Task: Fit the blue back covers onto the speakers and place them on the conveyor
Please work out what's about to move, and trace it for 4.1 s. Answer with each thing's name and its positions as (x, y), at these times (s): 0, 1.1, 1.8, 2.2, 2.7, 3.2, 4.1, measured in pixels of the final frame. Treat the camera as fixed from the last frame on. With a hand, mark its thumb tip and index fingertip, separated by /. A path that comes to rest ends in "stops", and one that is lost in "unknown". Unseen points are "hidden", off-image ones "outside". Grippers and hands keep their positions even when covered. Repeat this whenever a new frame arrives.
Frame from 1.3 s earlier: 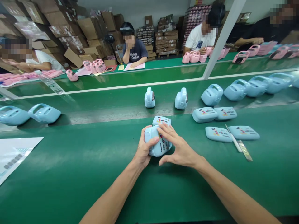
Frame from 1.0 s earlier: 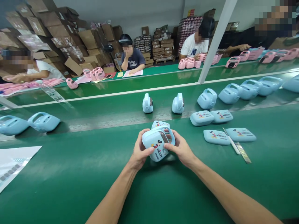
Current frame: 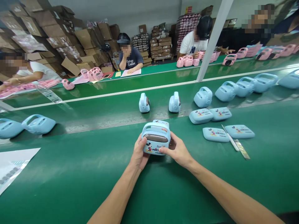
blue speaker with handle: (156, 138) (167, 143) (105, 113) (92, 109) stops
blue Mickey back cover: (161, 123) (161, 123) (159, 126) (161, 134) (159, 134) (152, 131) (180, 128)
blue Mickey back cover: hidden hidden hidden hidden hidden (165, 130) (162, 141)
left hand: (147, 138)/(150, 133) (163, 145)/(156, 135) (111, 113)/(104, 114) (162, 138)/(161, 137) (156, 132)/(159, 133) (149, 130)/(150, 130) (157, 139)/(154, 127)
right hand: (158, 150)/(159, 131) (178, 127)/(168, 130) (160, 131)/(159, 122) (161, 140)/(161, 127) (159, 143)/(159, 129) (167, 131)/(164, 124) (166, 139)/(162, 131)

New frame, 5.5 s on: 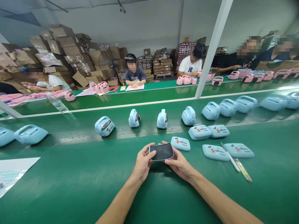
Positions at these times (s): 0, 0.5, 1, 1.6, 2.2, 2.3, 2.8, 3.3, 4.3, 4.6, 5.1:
blue speaker with handle: (135, 119) (134, 118) (129, 126) (149, 149) (158, 156) (156, 156) (157, 160) (158, 157) (156, 162) (155, 162) (157, 154)
blue Mickey back cover: (161, 152) (169, 151) (170, 147) (168, 151) (164, 155) (162, 156) (162, 159) (158, 158) (165, 163) (163, 162) (157, 156)
left hand: (156, 150)/(155, 145) (136, 125)/(130, 113) (121, 121)/(125, 120) (142, 145)/(144, 142) (161, 160)/(157, 146) (159, 158)/(158, 147) (157, 158)/(158, 149) (151, 155)/(157, 147) (164, 160)/(157, 147) (163, 159)/(156, 147) (154, 157)/(151, 142)
right hand: (166, 163)/(162, 143) (177, 150)/(167, 142) (176, 144)/(166, 145) (167, 152)/(165, 143) (159, 168)/(162, 144) (160, 172)/(162, 144) (161, 177)/(160, 148) (164, 180)/(162, 146) (163, 183)/(159, 155) (160, 184)/(158, 154) (164, 160)/(165, 142)

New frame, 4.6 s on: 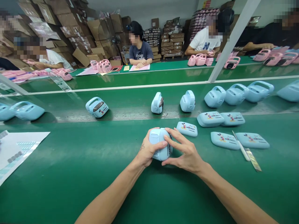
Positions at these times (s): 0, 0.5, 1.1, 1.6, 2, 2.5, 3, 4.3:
blue speaker with handle: (160, 144) (164, 135) (167, 136) (135, 111) (120, 104) (120, 102) stops
blue speaker with handle: (157, 103) (157, 103) (157, 103) (157, 103) (157, 103) (151, 101) (147, 120) (163, 140)
blue Mickey back cover: (187, 129) (187, 129) (187, 129) (186, 128) (185, 124) (181, 127) (179, 128) (169, 141)
blue Mickey back cover: (167, 145) (163, 138) (166, 145) (139, 116) (125, 108) (125, 105) stops
left hand: (168, 142)/(159, 129) (157, 139)/(154, 125) (163, 144)/(159, 130) (136, 117)/(127, 114) (123, 110)/(110, 107) (152, 102)/(148, 100) (134, 118)/(137, 112) (164, 136)/(159, 125)
right hand: (162, 164)/(162, 137) (168, 143)/(169, 125) (168, 147)/(169, 130) (182, 133)/(182, 119) (185, 124)/(183, 117) (187, 122)/(176, 122) (184, 123)/(172, 125) (162, 156)/(166, 130)

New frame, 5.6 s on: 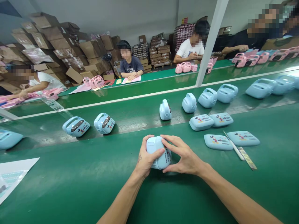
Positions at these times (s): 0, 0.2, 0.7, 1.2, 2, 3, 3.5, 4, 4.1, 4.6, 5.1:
blue speaker with handle: (158, 152) (158, 152) (158, 153) (155, 155) (160, 142) (149, 138) (115, 118) (104, 122) stops
blue speaker with handle: (165, 111) (165, 111) (165, 111) (165, 111) (165, 111) (165, 111) (165, 111) (165, 111) (165, 111) (152, 109) (148, 114)
blue Mickey back cover: (165, 154) (165, 154) (165, 155) (163, 156) (158, 149) (151, 144) (118, 122) (112, 125) stops
blue Mickey back cover: (218, 142) (218, 142) (218, 142) (218, 142) (218, 142) (218, 142) (218, 142) (215, 139) (215, 139) (195, 137) (182, 135)
left hand: (164, 149)/(153, 138) (164, 149)/(153, 138) (165, 148)/(154, 137) (164, 148)/(154, 138) (157, 150)/(148, 136) (152, 144)/(144, 132) (121, 122)/(109, 122) (135, 123)/(127, 117) (144, 122)/(135, 113) (153, 114)/(148, 109) (139, 116)/(142, 113)
right hand: (163, 172)/(160, 140) (163, 172)/(160, 140) (164, 170)/(160, 139) (162, 174)/(159, 141) (164, 156)/(162, 136) (177, 142)/(172, 124) (206, 126)/(190, 113) (220, 146)/(206, 134) (221, 149)/(206, 135) (200, 133)/(182, 133) (185, 132)/(173, 132)

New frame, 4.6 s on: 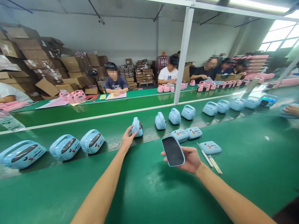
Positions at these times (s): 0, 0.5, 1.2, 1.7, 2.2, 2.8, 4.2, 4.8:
blue speaker with handle: (137, 128) (131, 134) (128, 164) (137, 169) (140, 174) (143, 174) (141, 170) (144, 168)
blue Mickey back cover: (173, 151) (163, 151) (155, 157) (146, 167) (148, 171) (150, 173) (146, 171) (145, 179)
left hand: (138, 132)/(134, 126) (124, 134)/(127, 131) (123, 158)/(130, 152) (143, 169)/(137, 153) (144, 171)/(143, 157) (146, 174)/(144, 157) (144, 169)/(140, 157) (149, 176)/(143, 157)
right hand: (178, 147)/(164, 149) (167, 148)/(156, 148) (158, 159)/(154, 150) (146, 190)/(146, 157) (146, 198)/(145, 160) (148, 201)/(144, 163) (147, 191)/(149, 152) (149, 181)/(152, 154)

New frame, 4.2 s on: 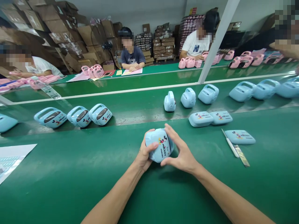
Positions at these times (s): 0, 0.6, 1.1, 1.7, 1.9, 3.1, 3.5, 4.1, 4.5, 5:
blue speaker with handle: (159, 145) (161, 143) (159, 139) (157, 142) (157, 142) (149, 140) (161, 142) (161, 141) (140, 122) (118, 107)
blue Mickey back cover: (162, 146) (159, 153) (157, 147) (158, 150) (157, 150) (154, 146) (162, 151) (163, 149) (144, 128) (122, 110)
stacked blue Mickey back covers: (201, 119) (201, 119) (201, 119) (201, 119) (201, 119) (201, 119) (201, 119) (201, 119) (196, 116) (186, 125)
left hand: (158, 143)/(154, 132) (162, 150)/(157, 133) (153, 140)/(151, 129) (141, 130)/(154, 133) unknown
right hand: (159, 162)/(163, 128) (161, 154)/(166, 131) (164, 150)/(167, 127) (168, 135)/(160, 131) (170, 129)/(157, 134) (152, 150)/(156, 129) (177, 128)/(161, 134) (176, 129)/(161, 134) (189, 125)/(184, 108) (193, 132)/(180, 118)

